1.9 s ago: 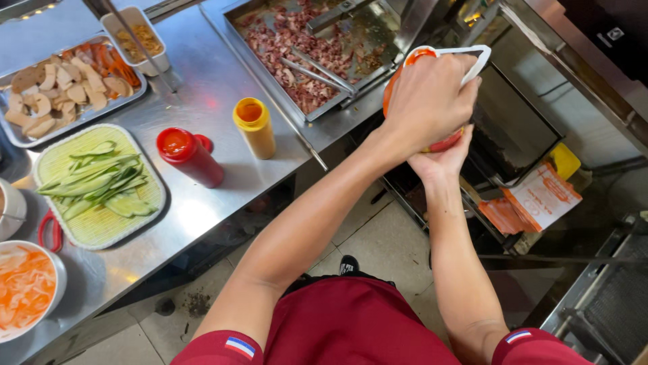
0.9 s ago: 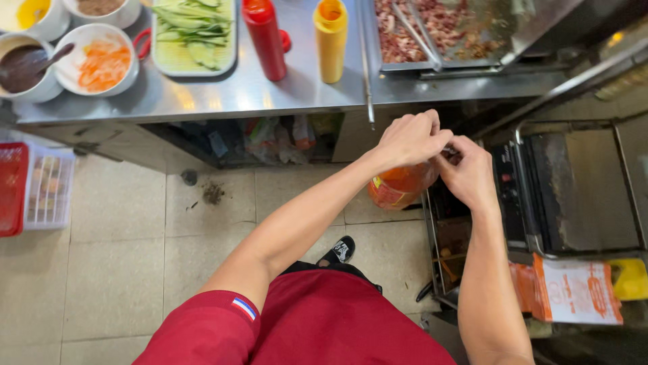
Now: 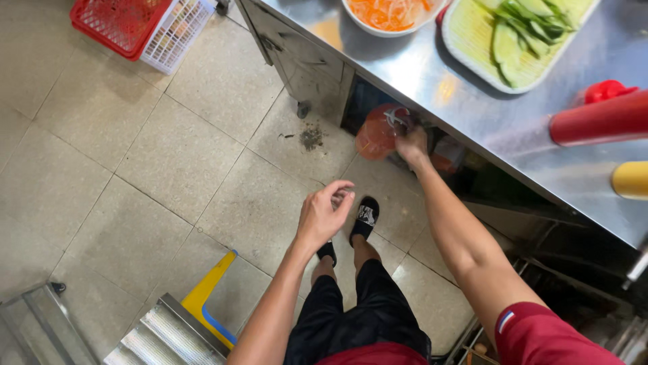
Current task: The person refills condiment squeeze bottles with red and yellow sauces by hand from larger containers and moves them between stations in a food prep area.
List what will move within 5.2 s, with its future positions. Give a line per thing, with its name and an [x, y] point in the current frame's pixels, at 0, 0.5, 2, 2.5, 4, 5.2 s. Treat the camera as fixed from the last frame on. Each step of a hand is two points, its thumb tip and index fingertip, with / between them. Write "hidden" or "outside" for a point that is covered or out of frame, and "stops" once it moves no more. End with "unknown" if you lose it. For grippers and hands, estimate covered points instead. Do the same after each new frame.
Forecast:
large plastic jug of orange-red sauce: [383, 132] [368, 110] [378, 109] stops
red squeeze bottle: [602, 119] [602, 119] [602, 119] [635, 103] outside outside
red nozzle cap: [607, 92] [607, 92] [607, 92] [607, 92] outside outside
yellow squeeze bottle: [631, 179] [631, 179] [631, 179] outside outside outside
left hand: [351, 195]/[350, 185] [344, 192]/[342, 183] [589, 191]/[586, 154] [642, 153]/[617, 76] outside outside
right hand: [394, 128]/[402, 120] [377, 98]/[392, 85] [643, 206]/outside outside outside outside

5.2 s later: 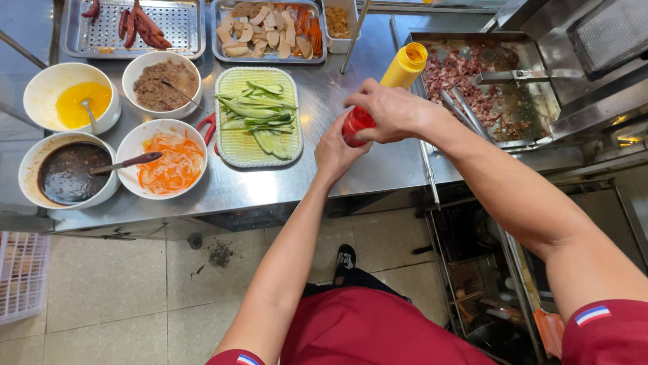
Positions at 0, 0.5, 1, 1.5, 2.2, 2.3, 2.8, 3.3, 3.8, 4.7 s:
red squeeze bottle: [355, 130] [358, 129] [359, 129] [431, 130] [577, 149] [577, 149] [567, 147] hidden hidden hidden
red nozzle cap: [360, 117] [364, 113] [368, 117] [437, 103] [602, 138] [602, 139] [605, 133] hidden hidden hidden
yellow squeeze bottle: [403, 69] [403, 69] [403, 69] [403, 69] [403, 69] [403, 69] [398, 70] [354, 166] outside outside
left hand: [373, 143]/[352, 112] [372, 144]/[353, 114] [373, 145]/[356, 116] [452, 144]/[436, 107] [411, 120]/[379, 115] [399, 118]/[353, 109] [403, 81]/[373, 65] [365, 171]/[322, 140] outside outside
right hand: [356, 133]/[359, 104] [348, 124]/[382, 113] [363, 137]/[364, 104] [427, 167]/[439, 132] [555, 148]/[591, 149] [554, 148]/[589, 150] [529, 167]/[548, 175] [413, 131]/[410, 120] outside outside

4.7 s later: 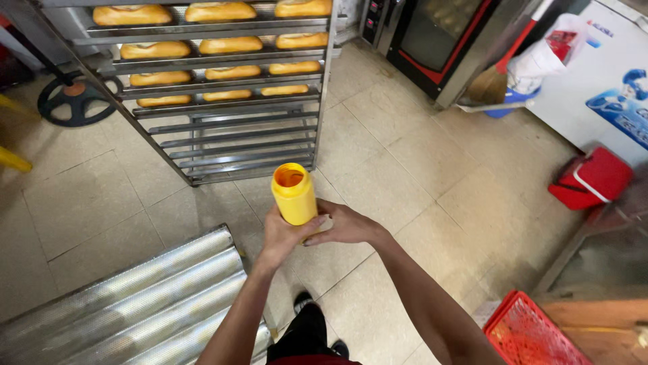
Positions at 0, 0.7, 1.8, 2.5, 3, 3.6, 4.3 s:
yellow squeeze bottle: [296, 199] [104, 100] outside outside outside outside outside
left hand: [322, 219]/[310, 201] [129, 100]/[107, 103] outside outside outside outside outside
right hand: [307, 246]/[299, 201] [148, 95]/[138, 98] outside outside outside outside outside

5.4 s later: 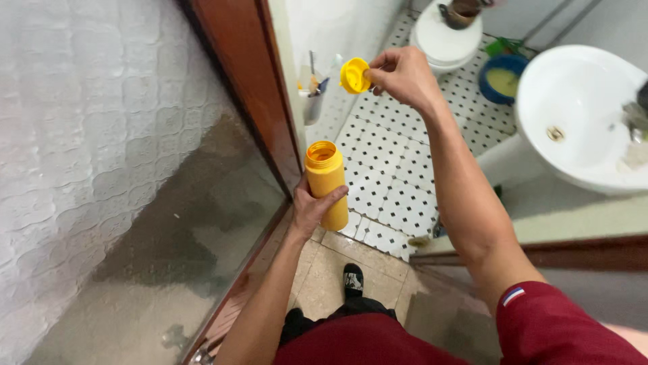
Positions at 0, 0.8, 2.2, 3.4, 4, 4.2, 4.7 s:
yellow squeeze bottle: [327, 186] outside hidden hidden hidden hidden outside
yellow nozzle cap: [355, 76] outside hidden hidden hidden hidden hidden
left hand: [344, 190]/[332, 169] outside outside unknown
right hand: [371, 74]/[370, 73] outside unknown

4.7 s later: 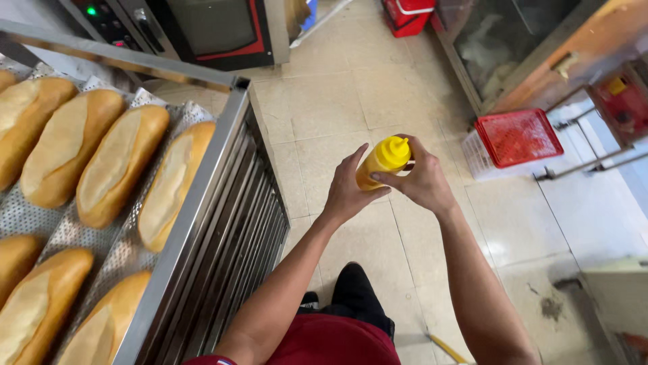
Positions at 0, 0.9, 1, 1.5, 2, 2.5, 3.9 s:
yellow squeeze bottle: [378, 168] [249, 9] [225, 5] [139, 18] [118, 80] [129, 117] outside
yellow nozzle cap: [395, 151] outside outside [129, 7] [114, 73] [125, 113] outside
left hand: [390, 191]/[366, 145] [227, 28]/[223, 22] [206, 25]/[201, 18] [141, 34]/[145, 40] [165, 76]/[153, 78] [152, 82]/[140, 80] [74, 31]/[70, 52]
right hand: [374, 175]/[393, 138] outside outside [134, 12]/outside [120, 79]/[106, 67] [130, 117]/[117, 106] [69, 22]/[63, 43]

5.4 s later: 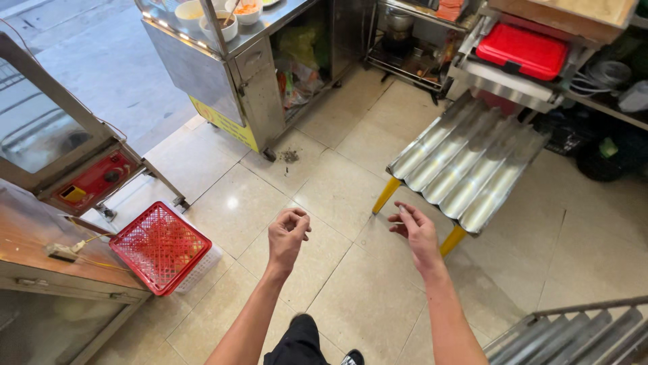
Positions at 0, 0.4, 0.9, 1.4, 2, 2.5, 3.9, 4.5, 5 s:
left hand: [307, 215]/[305, 226] [272, 139]/[270, 140] [294, 63]/[303, 68] [359, 7]/[357, 5] outside outside outside [462, 36]/[460, 48] [424, 123]/[417, 137]
right hand: [403, 209]/[395, 204] [398, 123]/[393, 120] [388, 66]/[383, 67] [423, 18]/[418, 20] outside outside outside [445, 76]/[451, 86] [396, 145]/[402, 158]

